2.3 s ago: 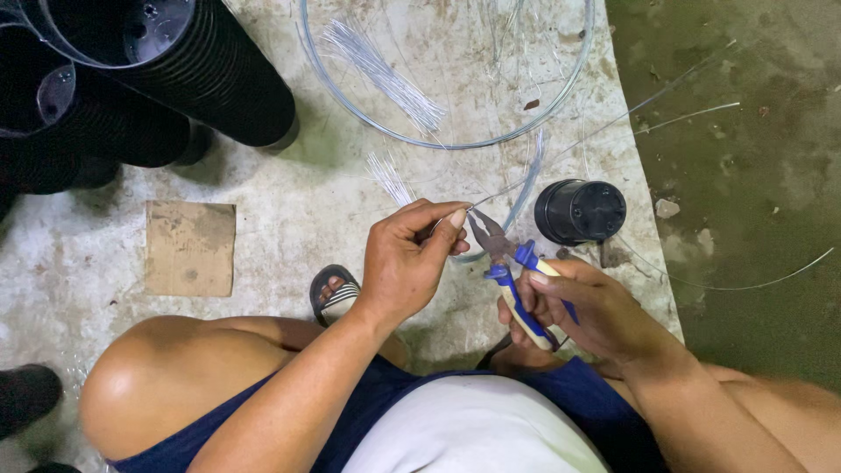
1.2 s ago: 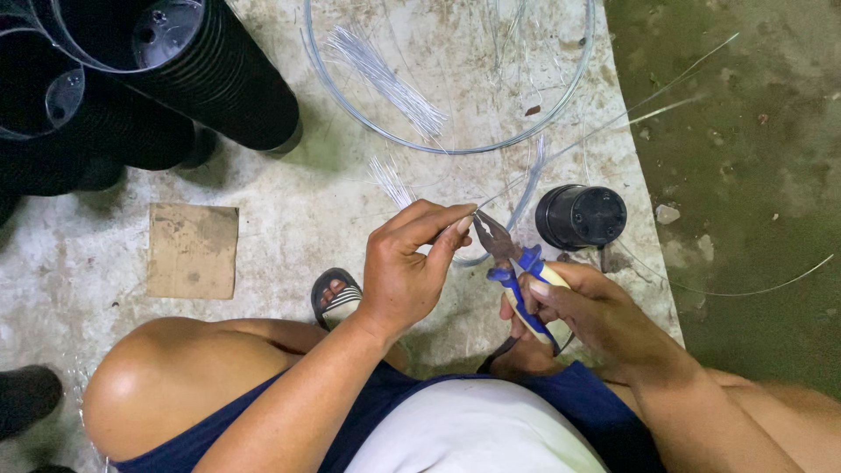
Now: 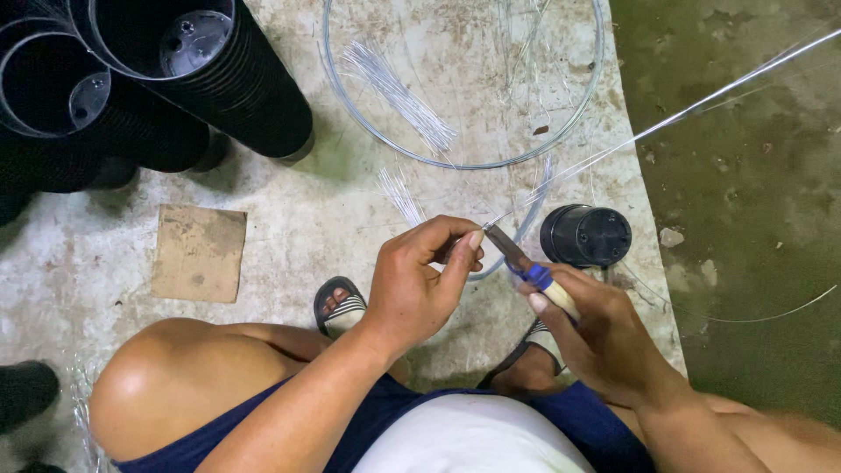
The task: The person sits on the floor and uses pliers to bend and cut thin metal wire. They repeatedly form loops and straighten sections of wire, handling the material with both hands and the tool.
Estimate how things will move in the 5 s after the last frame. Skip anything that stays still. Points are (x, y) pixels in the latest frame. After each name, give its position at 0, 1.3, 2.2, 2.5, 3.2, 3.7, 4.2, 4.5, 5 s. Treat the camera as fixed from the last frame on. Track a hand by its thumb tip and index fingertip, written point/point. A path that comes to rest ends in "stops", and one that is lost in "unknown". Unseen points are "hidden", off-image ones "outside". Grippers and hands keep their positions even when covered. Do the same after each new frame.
blue and cream handled pliers: (532, 272) (520, 264) (520, 263) (521, 267) (523, 266) (522, 263) (515, 263) stops
thin wire strands with hooked end: (611, 150) (566, 146) (556, 141) (555, 145) (553, 141) (556, 144) (546, 140) (536, 141) (529, 144)
left hand: (475, 242)/(476, 235) (468, 230)/(479, 240) (464, 228)/(479, 238) (465, 231)/(480, 243) (465, 230)/(479, 246) (476, 228)/(478, 226) (471, 234)/(468, 223) stops
right hand: (536, 302)/(523, 286) (521, 290)/(524, 266) (518, 286)/(516, 265) (517, 284)/(519, 261) (519, 287)/(513, 267) (522, 281)/(522, 264) (515, 292)/(508, 277) stops

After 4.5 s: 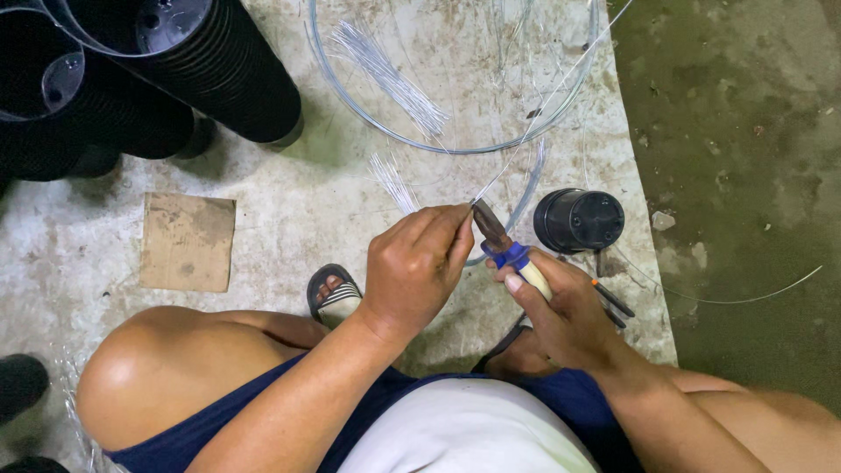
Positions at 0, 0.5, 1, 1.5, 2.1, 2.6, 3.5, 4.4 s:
blue and cream handled pliers: (510, 254) (512, 256) (514, 255) (513, 256) (516, 255) (548, 207) (524, 245) (519, 249)
thin wire strands with hooked end: (532, 125) (525, 128) (535, 127) (531, 127) (533, 125) (519, 135) (543, 131) (545, 134)
right hand: (511, 281)/(499, 270) (512, 284)/(502, 268) (513, 279)/(509, 262) (509, 284)/(497, 263) (514, 278)/(505, 265) (545, 230)/(540, 228) (516, 261)/(510, 252) (510, 264)/(514, 245)

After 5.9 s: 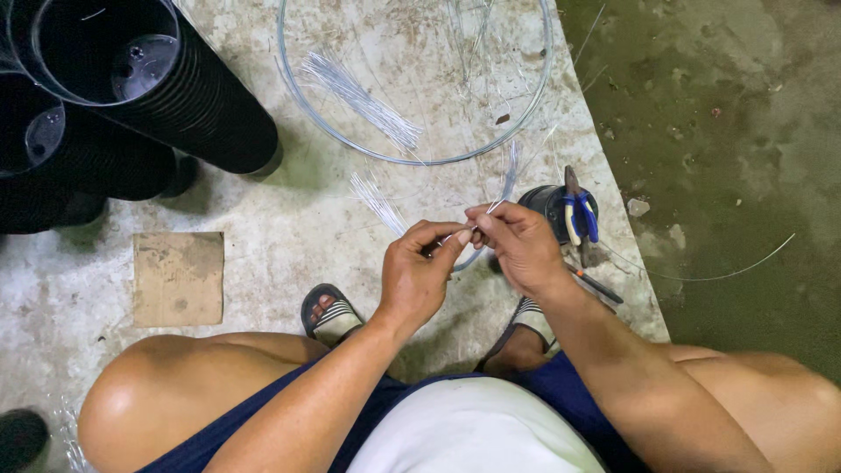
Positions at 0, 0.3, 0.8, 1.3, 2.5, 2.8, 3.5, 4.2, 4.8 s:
thin wire strands with hooked end: (536, 155) (529, 168) (518, 181) (503, 190) (487, 145) hidden hidden hidden hidden
left hand: (467, 239)/(468, 236) (471, 257)/(468, 256) (467, 256)/(465, 257) (467, 262)/(468, 264) (498, 285)/(492, 262) (491, 279)/(490, 253) (494, 290)/(489, 269) (486, 279)/(483, 255) (478, 286)/(477, 271)
right hand: (485, 219)/(472, 215) (477, 236)/(468, 235) (489, 224)/(477, 221) (488, 223)/(477, 223) (477, 173)/(479, 168) (452, 211)/(449, 197) (484, 243)/(481, 242) (437, 219)/(437, 202) (476, 212)/(472, 210)

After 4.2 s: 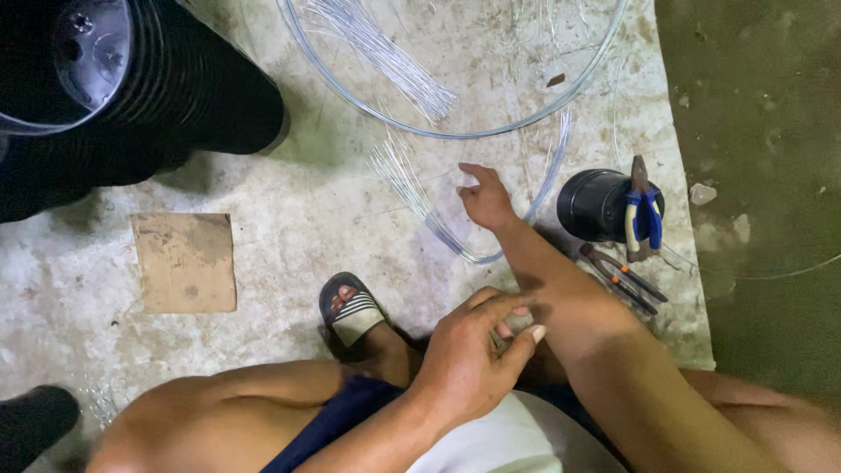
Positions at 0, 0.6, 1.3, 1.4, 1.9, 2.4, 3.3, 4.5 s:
thin wire strands folded and twisted: hidden (493, 216) (455, 297) (455, 299) (475, 318) (460, 283) (549, 300) (458, 313)
left hand: (537, 334)/(533, 297) (522, 324)/(520, 300) (318, 219)/(308, 186) (308, 216)/(303, 179) (358, 213)/(376, 191) (380, 211)/(392, 182) (540, 328)/(553, 309) (446, 249)/(460, 250)
right hand: (464, 190)/(465, 170) (512, 189)/(507, 185) (586, 285)/(577, 272) (581, 295)/(570, 277) (620, 278)/(610, 238) (532, 328)/(516, 300) (561, 296)/(573, 281) (466, 328)/(459, 312)

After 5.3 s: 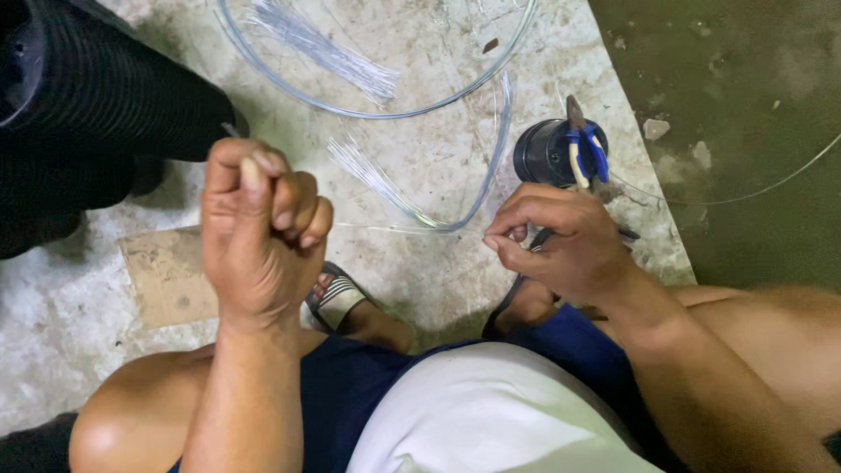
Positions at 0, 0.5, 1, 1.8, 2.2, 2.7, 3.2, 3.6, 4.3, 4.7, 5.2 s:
thin wire strands folded and twisted: (388, 230) (426, 228) (434, 205) (425, 216) (421, 214) (414, 202) (439, 158) (429, 168) (455, 198) (434, 177) (443, 178)
left hand: (247, 171)/(270, 184) (217, 183)/(238, 199) (233, 153)/(251, 157) (468, 216)/(469, 206) (460, 208)/(462, 205) (464, 213)/(464, 206) (465, 223)/(459, 230) (468, 228)/(461, 230) (471, 234)/(458, 254) (472, 230)/(465, 233) (472, 231)/(465, 239)
right hand: (493, 245)/(493, 235) (530, 243)/(540, 233) (530, 218)/(532, 214) (479, 220)/(480, 218) (485, 216)/(473, 213) (483, 214)/(481, 216) (481, 231)/(486, 223) (497, 221)/(484, 230) (489, 256)/(488, 241) (494, 224)/(485, 235) (484, 234)/(479, 237)

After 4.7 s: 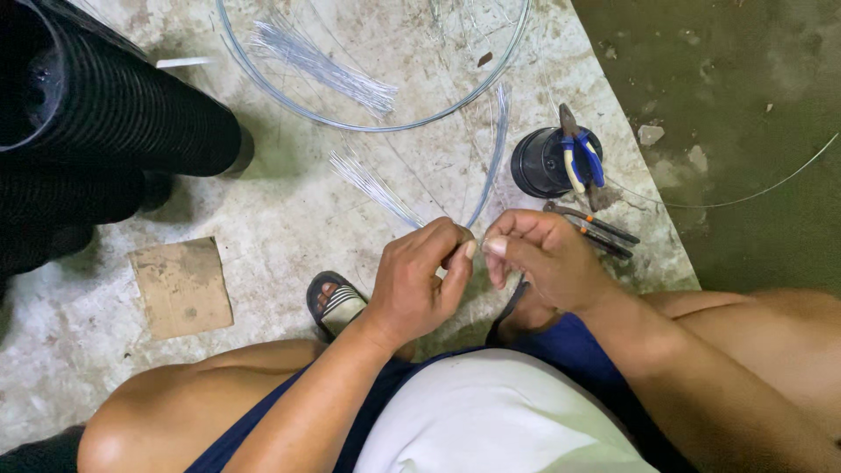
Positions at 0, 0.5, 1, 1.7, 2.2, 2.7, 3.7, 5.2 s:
thin wire strands folded and twisted: (434, 200) (443, 201) (459, 230) (516, 228) (607, 180) (404, 160) (404, 131) (455, 257)
single thin wire strand: hidden hidden hidden hidden hidden hidden (463, 89) (466, 202)
left hand: (470, 249)/(463, 251) (471, 250)/(465, 258) (476, 257)/(471, 274) (471, 254)/(473, 246) (474, 267)/(481, 251) (405, 196)/(424, 199) (404, 179)/(428, 177) (458, 226)/(475, 234)
right hand: (494, 243)/(485, 254) (484, 252)/(481, 256) (491, 288)/(492, 272) (571, 198)/(585, 219) (713, 82)/(737, 124) (469, 220)/(462, 207) (474, 164)/(469, 153) (463, 227)/(471, 223)

